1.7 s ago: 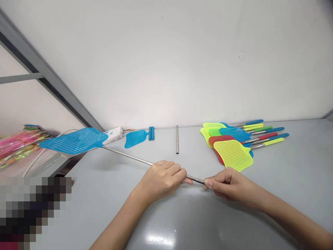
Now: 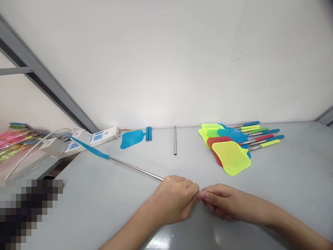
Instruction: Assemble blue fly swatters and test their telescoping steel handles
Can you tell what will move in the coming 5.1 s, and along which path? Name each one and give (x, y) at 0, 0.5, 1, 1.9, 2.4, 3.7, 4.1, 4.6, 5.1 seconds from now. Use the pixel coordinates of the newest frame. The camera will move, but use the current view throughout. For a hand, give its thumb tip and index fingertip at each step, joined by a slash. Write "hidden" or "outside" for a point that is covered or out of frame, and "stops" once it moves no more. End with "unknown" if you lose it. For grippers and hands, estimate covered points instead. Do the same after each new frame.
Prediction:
left hand: (198, 196)/(190, 201) (196, 193)/(186, 201) (190, 189)/(181, 196) (185, 185)/(175, 192) (192, 188)/(182, 190) (193, 189)/(190, 191) stops
right hand: (202, 192)/(216, 209) (202, 192)/(218, 208) (203, 193)/(220, 207) (206, 193)/(222, 206) (207, 194)/(215, 204) (205, 196)/(213, 203) (204, 195)/(213, 206) (203, 194)/(209, 206) (206, 193)/(209, 206)

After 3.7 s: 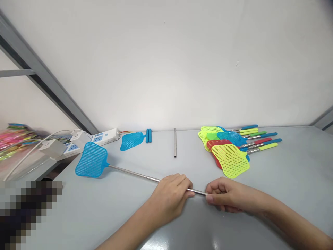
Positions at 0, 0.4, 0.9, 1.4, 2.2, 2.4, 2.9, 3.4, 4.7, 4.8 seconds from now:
blue fly swatter with telescoping steel handle: (140, 175) (141, 175) (140, 176) (139, 177) (137, 177) (137, 176) (137, 178) (111, 180) (123, 178) (123, 178)
left hand: (193, 192)/(190, 194) (193, 192)/(190, 194) (192, 194)/(192, 195) (192, 193)/(192, 194) (192, 191)/(191, 195) (193, 192)/(192, 193) (195, 198)/(197, 202) (199, 207)/(188, 206) (193, 202)/(175, 199) (192, 202)/(175, 199)
right hand: (205, 199)/(213, 206) (205, 198)/(213, 210) (204, 197)/(209, 210) (206, 196)/(209, 209) (209, 195)/(217, 209) (207, 195)/(215, 209) (204, 196)/(212, 210) (204, 205)/(226, 219) (216, 205)/(239, 219) (215, 204)/(238, 219)

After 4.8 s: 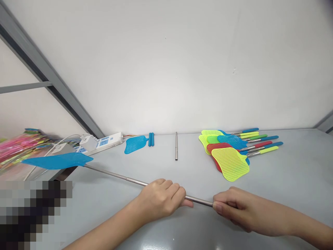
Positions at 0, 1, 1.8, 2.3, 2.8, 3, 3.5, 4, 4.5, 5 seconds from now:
blue fly swatter with telescoping steel handle: (127, 179) (125, 170) (128, 178) (127, 169) (127, 168) (128, 168) (131, 170) (135, 171) (135, 173) (128, 178)
left hand: (192, 203)/(175, 199) (185, 184)/(174, 188) (190, 190)/(179, 196) (188, 189)/(174, 190) (184, 188)/(171, 185) (184, 188)/(170, 185) (180, 186)/(168, 184) (181, 187)/(172, 186) (178, 184)/(170, 183) (195, 195)/(188, 193)
right hand: (213, 204)/(235, 219) (195, 177)/(203, 193) (199, 187)/(200, 194) (197, 190)/(213, 201) (199, 188)/(213, 200) (200, 188)/(215, 200) (200, 189)/(217, 200) (203, 189)/(208, 204) (206, 186)/(210, 198) (199, 192)/(204, 204)

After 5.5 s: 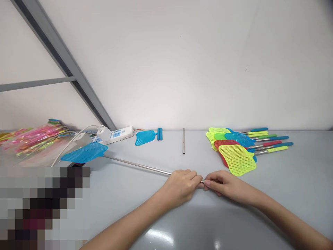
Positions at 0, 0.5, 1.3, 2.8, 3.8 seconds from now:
blue fly swatter with telescoping steel handle: (139, 166) (141, 161) (145, 160) (144, 163) (144, 165)
left hand: (203, 184)/(198, 184) (199, 181)/(194, 182) (197, 180)/(191, 177) (196, 179)/(185, 178) (197, 183)/(179, 181)
right hand: (205, 181)/(208, 193) (205, 181)/(208, 193) (209, 181)/(211, 193) (210, 183)/(204, 189) (209, 185)/(200, 190)

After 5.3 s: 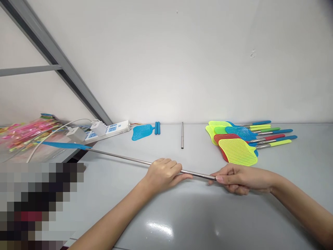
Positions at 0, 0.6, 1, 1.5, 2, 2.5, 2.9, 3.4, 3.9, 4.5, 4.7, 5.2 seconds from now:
blue fly swatter with telescoping steel handle: (146, 162) (148, 162) (148, 162) (149, 162) (150, 161) (153, 161) (153, 161) (149, 161) (148, 161) (146, 156) stops
left hand: (191, 176)/(174, 174) (186, 173)/(174, 174) (185, 171)/(173, 173) (184, 170)/(172, 172) (183, 168)/(171, 170) (184, 168)/(175, 170) (182, 167)/(171, 171) (179, 166)/(169, 170) (182, 169)/(173, 171) (180, 165)/(171, 167) (181, 164)/(169, 166) (181, 166)/(168, 167)
right hand: (218, 180)/(212, 189) (221, 178)/(216, 189) (224, 177)/(219, 188) (228, 176)/(223, 187) (232, 174)/(229, 186) (234, 173)/(231, 183) (235, 171)/(234, 182) (232, 169)/(229, 174) (219, 172)/(224, 183) (218, 171)/(216, 184) (215, 171)/(217, 186) (220, 171)/(226, 191)

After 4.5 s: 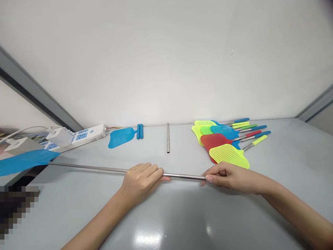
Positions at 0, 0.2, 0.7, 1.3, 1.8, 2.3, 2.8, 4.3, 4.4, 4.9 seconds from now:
blue fly swatter with telescoping steel handle: (124, 171) (123, 170) (124, 171) (126, 173) (129, 172) (131, 173) (132, 173) (138, 171) (138, 171) (142, 168)
left hand: (166, 175)/(156, 179) (167, 175)/(153, 178) (167, 176)/(153, 180) (165, 176)/(151, 180) (164, 174)/(150, 179) (162, 175)/(148, 179) (159, 173)/(145, 178) (163, 174)/(155, 175) (163, 174)/(154, 176) (159, 158)/(150, 171)
right hand: (206, 179)/(205, 192) (203, 179)/(206, 193) (209, 178)/(216, 197) (213, 175)/(223, 197) (216, 174)/(227, 197) (219, 172)/(232, 194) (222, 172)/(235, 192) (232, 168)/(240, 183) (233, 167)/(239, 182) (237, 166)/(241, 180)

